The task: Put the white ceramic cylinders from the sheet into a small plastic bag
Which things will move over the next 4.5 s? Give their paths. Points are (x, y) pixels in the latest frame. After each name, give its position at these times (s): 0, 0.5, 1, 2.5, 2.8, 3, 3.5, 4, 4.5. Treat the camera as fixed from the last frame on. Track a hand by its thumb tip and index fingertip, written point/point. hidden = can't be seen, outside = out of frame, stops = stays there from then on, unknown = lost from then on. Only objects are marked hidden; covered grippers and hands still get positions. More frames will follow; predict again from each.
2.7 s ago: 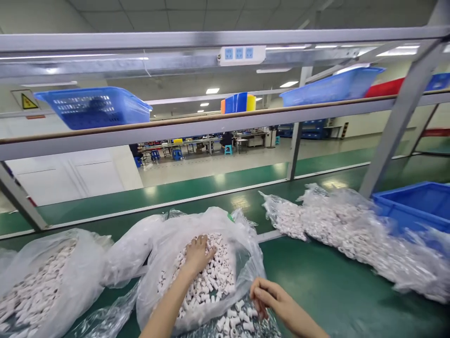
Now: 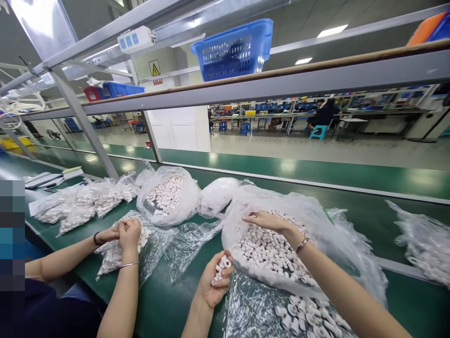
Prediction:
large translucent bag of white cylinders: (285, 244) (290, 234) (290, 239) hidden (282, 238) (272, 226) (283, 241) stops
right hand: (242, 217)/(247, 221) (260, 174)/(259, 181) (263, 196)/(264, 202) unknown

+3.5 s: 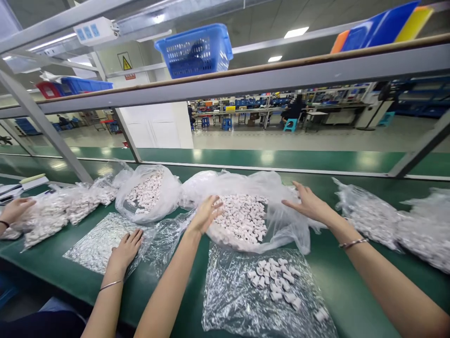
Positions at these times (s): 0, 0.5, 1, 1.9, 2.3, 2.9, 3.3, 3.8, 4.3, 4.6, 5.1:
left hand: (145, 233)/(147, 243) (111, 254)/(129, 232) (267, 284)/(266, 266) (254, 272)/(255, 265) stops
right hand: (283, 199)/(291, 182) (322, 307)/(316, 297) (317, 305)/(315, 303) (316, 305)/(310, 297) (285, 271)/(279, 265) (295, 302)/(288, 282) (289, 286)/(289, 283) (291, 309)/(292, 303) (276, 302)/(276, 294) (284, 294)/(281, 286) (284, 281)/(285, 280)

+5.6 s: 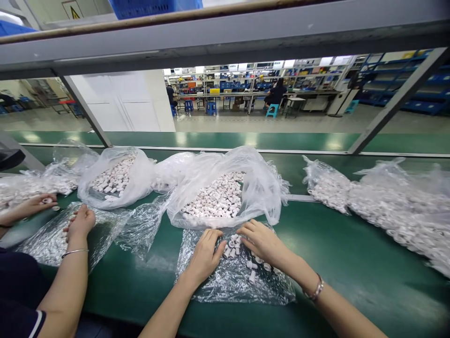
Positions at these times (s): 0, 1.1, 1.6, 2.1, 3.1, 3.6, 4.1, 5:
pile of white ceramic cylinders: (246, 253) (255, 250) (248, 248) stops
small bunch of white ceramic cylinders: hidden hidden hidden hidden (218, 210) (223, 197) (222, 209) (221, 237)
left hand: (224, 241)/(226, 237) (209, 230)/(213, 228) (212, 228)/(212, 229) (215, 233)/(213, 236) (215, 232)/(212, 234) stops
right hand: (243, 239)/(239, 236) (227, 254)/(224, 253) (224, 206)/(222, 206) (218, 204)/(217, 204) (215, 209)/(218, 211) (221, 194)/(222, 202) (219, 208)/(222, 212) (222, 243)/(222, 240)

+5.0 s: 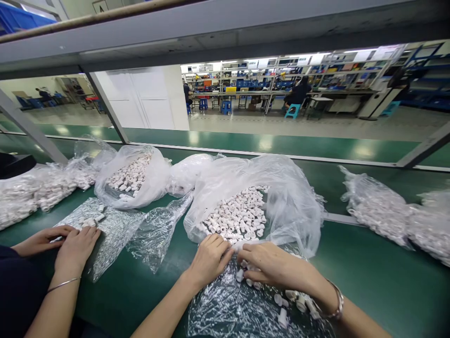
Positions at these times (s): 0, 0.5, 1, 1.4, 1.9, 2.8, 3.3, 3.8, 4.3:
small bunch of white ceramic cylinders: hidden (249, 233) (256, 212) (254, 225) (261, 211) (273, 208) (261, 231) (261, 226) (250, 268)
left hand: (232, 251)/(231, 253) (238, 261)/(236, 259) (237, 261)/(235, 260) (237, 260)/(235, 260) (236, 260)/(235, 260) (236, 259)/(235, 259) (236, 259)/(235, 260) (235, 257)/(234, 258) (232, 253)/(230, 257)
right hand: (246, 271)/(246, 268) (251, 233)/(249, 233) (257, 206)/(258, 213) (249, 222)/(256, 225) (260, 203)/(262, 217) (267, 199)/(266, 210) (262, 235)/(261, 233) (257, 225)/(262, 235) (257, 270)/(257, 271)

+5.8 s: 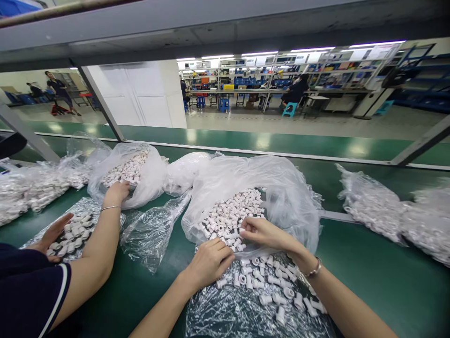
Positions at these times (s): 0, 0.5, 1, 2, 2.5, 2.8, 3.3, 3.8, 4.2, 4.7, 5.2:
small bunch of white ceramic cylinders: (245, 229) (249, 229) (264, 218) (249, 248) (241, 267) hidden hidden hidden hidden hidden hidden
small bunch of white ceramic cylinders: hidden hidden hidden hidden hidden hidden (241, 237) (246, 222) (250, 216) (253, 216) (256, 216)
left hand: (233, 257)/(233, 258) (233, 256)/(232, 258) (233, 257)/(233, 258) (229, 249)/(229, 253) (228, 248)/(232, 248) (236, 262)/(239, 263) stops
right hand: (241, 232)/(246, 233) (247, 236)/(246, 229) (258, 205)/(252, 217) (242, 254)/(245, 256) (239, 270)/(238, 265) (247, 233)/(249, 239) (241, 240)/(243, 240) (244, 223)/(244, 224) (248, 215)/(249, 220) unknown

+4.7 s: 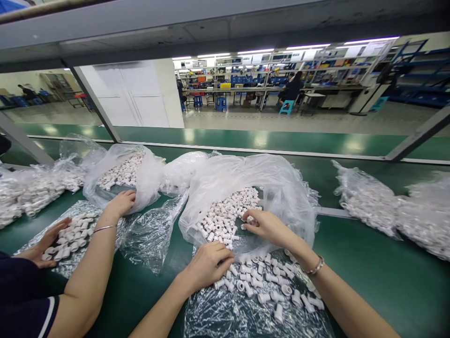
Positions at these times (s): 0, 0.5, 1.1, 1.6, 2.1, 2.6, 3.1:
small bunch of white ceramic cylinders: (250, 214) (253, 214) (243, 264) hidden hidden hidden hidden
small bunch of white ceramic cylinders: hidden hidden hidden hidden (244, 224) (239, 237) (258, 214)

